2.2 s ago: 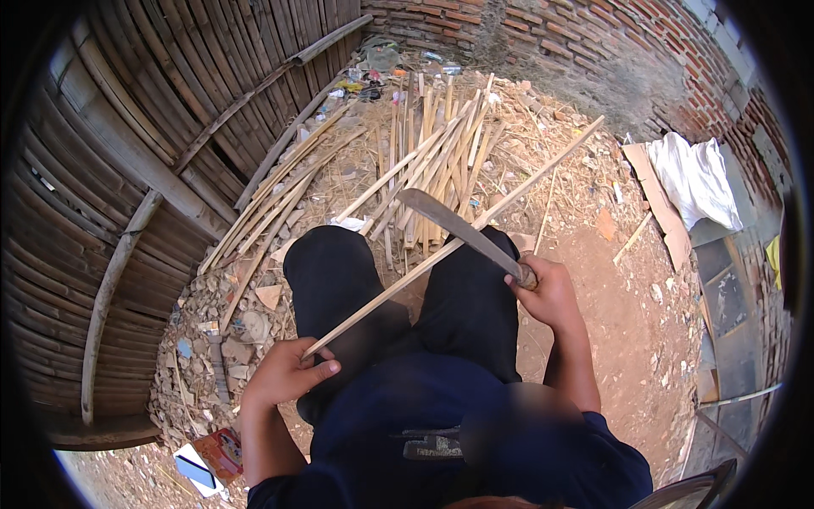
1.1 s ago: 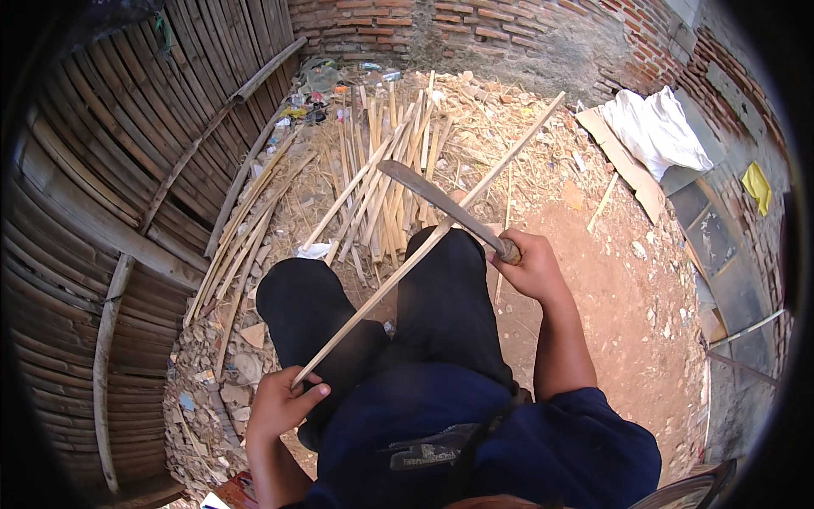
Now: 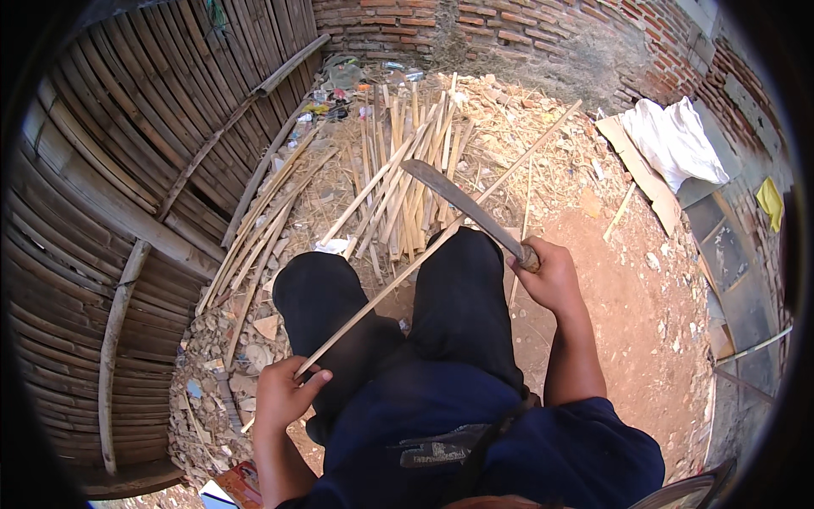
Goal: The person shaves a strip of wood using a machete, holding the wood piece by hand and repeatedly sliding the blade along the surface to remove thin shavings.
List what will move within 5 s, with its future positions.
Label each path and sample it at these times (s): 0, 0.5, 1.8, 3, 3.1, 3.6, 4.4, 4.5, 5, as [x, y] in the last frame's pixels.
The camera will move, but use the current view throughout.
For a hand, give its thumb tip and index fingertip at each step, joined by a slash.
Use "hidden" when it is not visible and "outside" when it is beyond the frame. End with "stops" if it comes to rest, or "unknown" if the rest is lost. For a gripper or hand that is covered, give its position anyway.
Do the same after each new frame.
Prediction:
machete with wooden handle: [473, 210] [443, 240] [481, 215] [515, 187] [505, 195] [494, 195] [420, 270] [400, 317] [419, 288]
long pale wood strip: [422, 258] [425, 226] [429, 270] [432, 254] [434, 255] [441, 258] [451, 247] stops
left hand: [330, 375]/[315, 372] [337, 370]/[322, 366] [292, 363]/[292, 351] [324, 364]/[306, 349] [329, 363]/[311, 349] [343, 377]/[326, 358] [346, 377]/[332, 368] stops
right hand: [509, 264]/[520, 251] [492, 279]/[503, 266] [501, 271]/[512, 261] [511, 260]/[519, 252] [502, 266]/[511, 257] [498, 263]/[510, 257] [473, 296]/[480, 284] [468, 307]/[474, 294] [477, 302]/[485, 288]

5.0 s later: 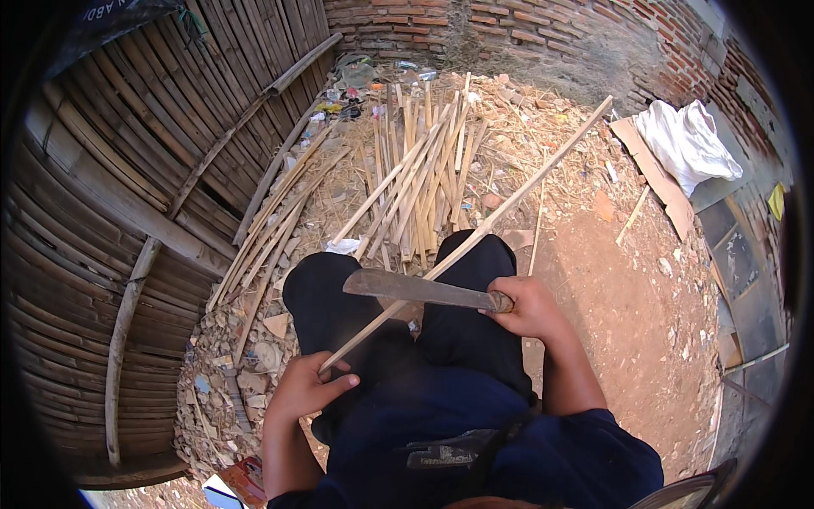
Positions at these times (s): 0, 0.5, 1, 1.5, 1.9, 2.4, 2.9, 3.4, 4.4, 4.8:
machete with wooden handle: [429, 291] [450, 255] [503, 189] [450, 223] [387, 328] [404, 276] [490, 182] [484, 178] [384, 330] [469, 200]
long pale wood strip: [462, 249] [455, 244] [444, 243] [434, 236] [457, 236] [454, 222] [466, 246] [450, 238] [458, 221] [452, 237]
left hand: [354, 381]/[342, 372] [353, 385]/[343, 374] [343, 391]/[335, 382] [342, 385]/[334, 377] [359, 380]/[352, 372] [360, 382]/[352, 375] [354, 393]/[348, 385] [348, 393]/[341, 382] [367, 379]/[359, 368] [355, 388]/[346, 381]
right hand: [487, 307]/[496, 293] [494, 295]/[502, 282] [512, 261]/[524, 250] [495, 269]/[508, 257] [464, 314]/[463, 298] [473, 299]/[478, 284] [496, 257]/[508, 246] [500, 250]/[511, 241] [459, 315]/[461, 301] [491, 264]/[502, 252]

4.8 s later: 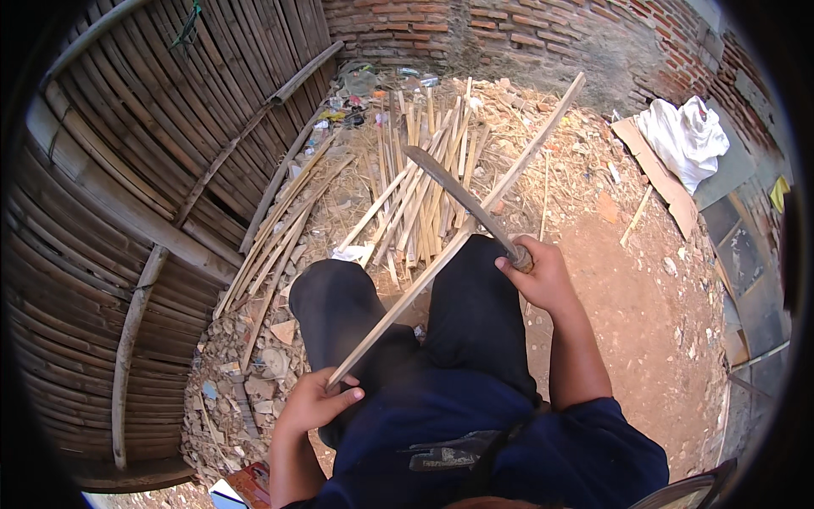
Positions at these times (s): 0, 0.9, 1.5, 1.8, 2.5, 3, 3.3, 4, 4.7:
machete with wooden handle: [472, 205] [403, 314] [407, 303] [420, 255] [393, 322] [443, 234] [437, 254] [452, 207] [445, 216]
long pale wood strip: [455, 242] [464, 261] [468, 229] [456, 223] [453, 225] [447, 234] [446, 241] [433, 215] [448, 216]
left hand: [361, 391]/[352, 385] [359, 395]/[353, 389] [365, 386]/[359, 386] [369, 382]/[363, 382] [368, 386]/[363, 385] [351, 396]/[348, 392] [341, 398]/[337, 392] [349, 390]/[349, 384] [359, 399]/[359, 392]
right hand: [494, 268]/[505, 256] [477, 314]/[482, 294] [481, 304]/[484, 290] [477, 297]/[485, 281] [471, 320]/[467, 300] [493, 284]/[499, 267] [493, 288]/[502, 270] [485, 266]/[498, 258] [469, 279]/[481, 268]

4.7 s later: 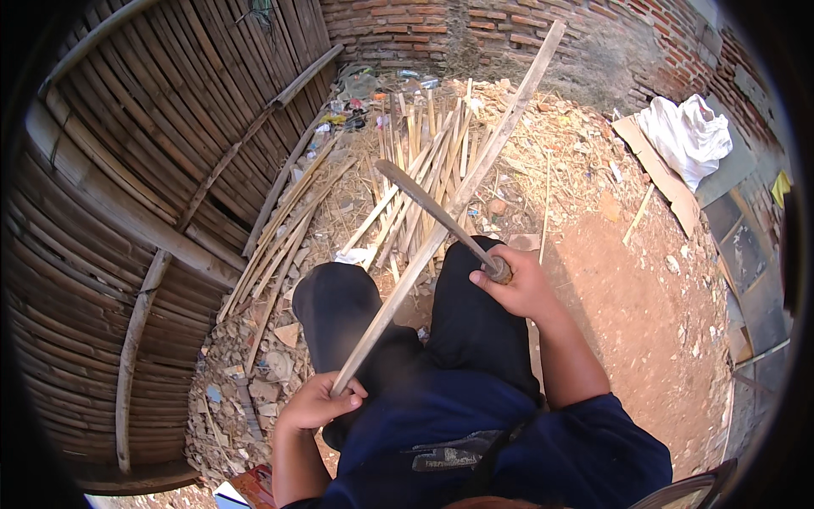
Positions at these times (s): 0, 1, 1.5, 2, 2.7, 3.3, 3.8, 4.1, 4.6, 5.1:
machete with wooden handle: [445, 219] [410, 254] [383, 293] [369, 316] [382, 229] [420, 140] [396, 96] [401, 129] [379, 149] [390, 125]
long pale wood strip: [448, 219] [438, 226] [426, 218] [424, 214] [410, 209] [396, 185] [379, 118] [389, 138] [381, 144] [369, 132]
left hand: [362, 401]/[362, 394] [356, 390]/[350, 386] [351, 377]/[341, 378] [348, 377]/[336, 374] [336, 381]/[324, 379] [335, 370]/[326, 373] [302, 267]/[290, 275] [317, 232]/[306, 241] [325, 234]/[315, 244] [324, 226]/[314, 237]
right hand: [469, 281]/[481, 270] [469, 284]/[479, 270] [459, 300]/[461, 281] [448, 309]/[450, 289] [450, 263]/[460, 242] [466, 200]/[478, 186] [431, 150]/[443, 143] [442, 161]/[452, 154] [419, 177]/[430, 165] [420, 169]/[434, 163]

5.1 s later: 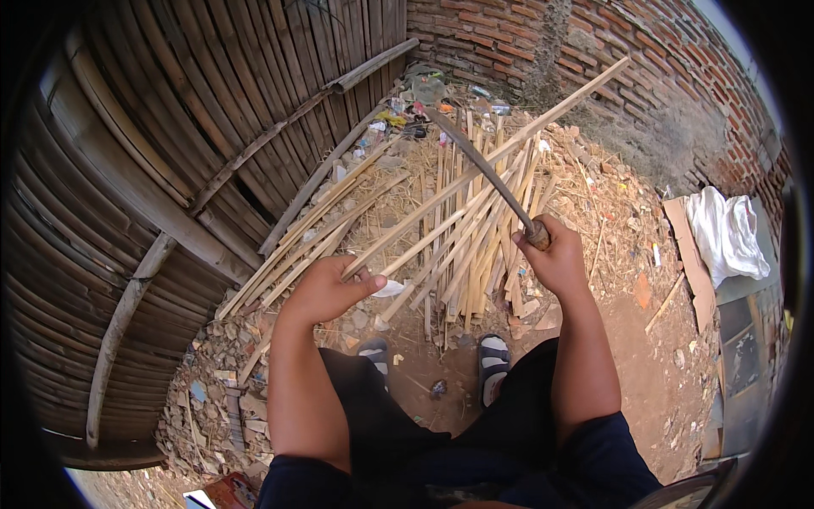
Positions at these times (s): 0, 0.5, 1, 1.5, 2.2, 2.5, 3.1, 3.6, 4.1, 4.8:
machete with wooden handle: [490, 173] [444, 196] [420, 256] [426, 242] [464, 180] [540, 138] [475, 159] [436, 219] [469, 192] [464, 197]
long pale wood strip: [467, 177] [483, 164] [509, 186] [513, 192] [519, 189] [523, 212] [508, 225] [458, 200] [466, 195] [468, 196]
left hand: [383, 282]/[364, 286] [395, 281]/[380, 280] [421, 286]/[403, 283] [416, 292]/[400, 290] [415, 293]/[404, 291] [420, 302]/[408, 299] [426, 280]/[416, 248] [390, 263]/[386, 238] [393, 260]/[390, 240] [399, 259]/[393, 248]
right hand: [511, 241]/[526, 236] [495, 252]/[507, 237] [488, 282]/[497, 261] [495, 273]/[501, 257] [494, 260]/[503, 243] [509, 242]/[511, 232] [477, 261]/[482, 243] [490, 271]/[497, 247] [506, 252]/[515, 233] [506, 255]/[514, 241]

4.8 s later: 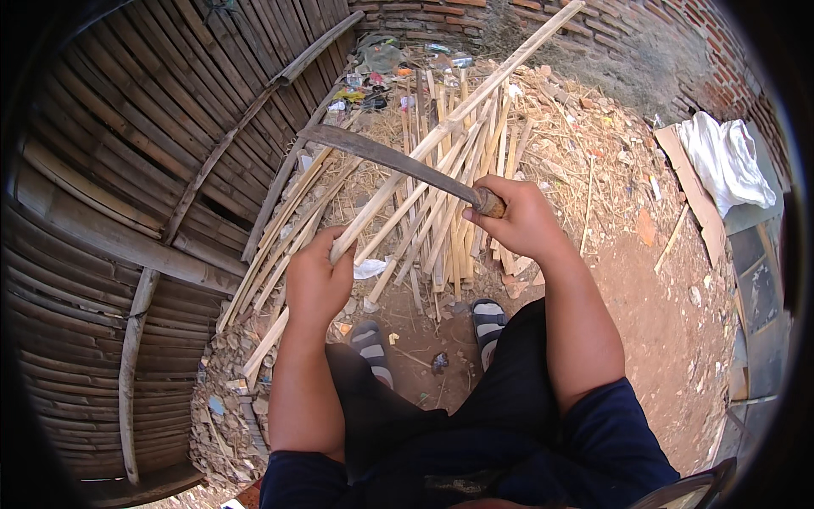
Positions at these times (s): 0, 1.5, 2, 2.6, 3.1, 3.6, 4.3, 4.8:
machete with wooden handle: [406, 164] [376, 223] [391, 201] [402, 183] [464, 114] [431, 140] [450, 127] [395, 183]
left hand: [348, 245]/[342, 234] [342, 250]/[338, 233] [345, 247]/[340, 232] [340, 246]/[334, 229] [332, 244]/[327, 228] stops
right hand: [465, 218]/[473, 201] [455, 235]/[464, 213] [463, 227]/[476, 211] [471, 220]/[484, 205] [488, 192]/[503, 186] [481, 201]/[495, 190] [488, 194]/[504, 186] [470, 215]/[483, 200]

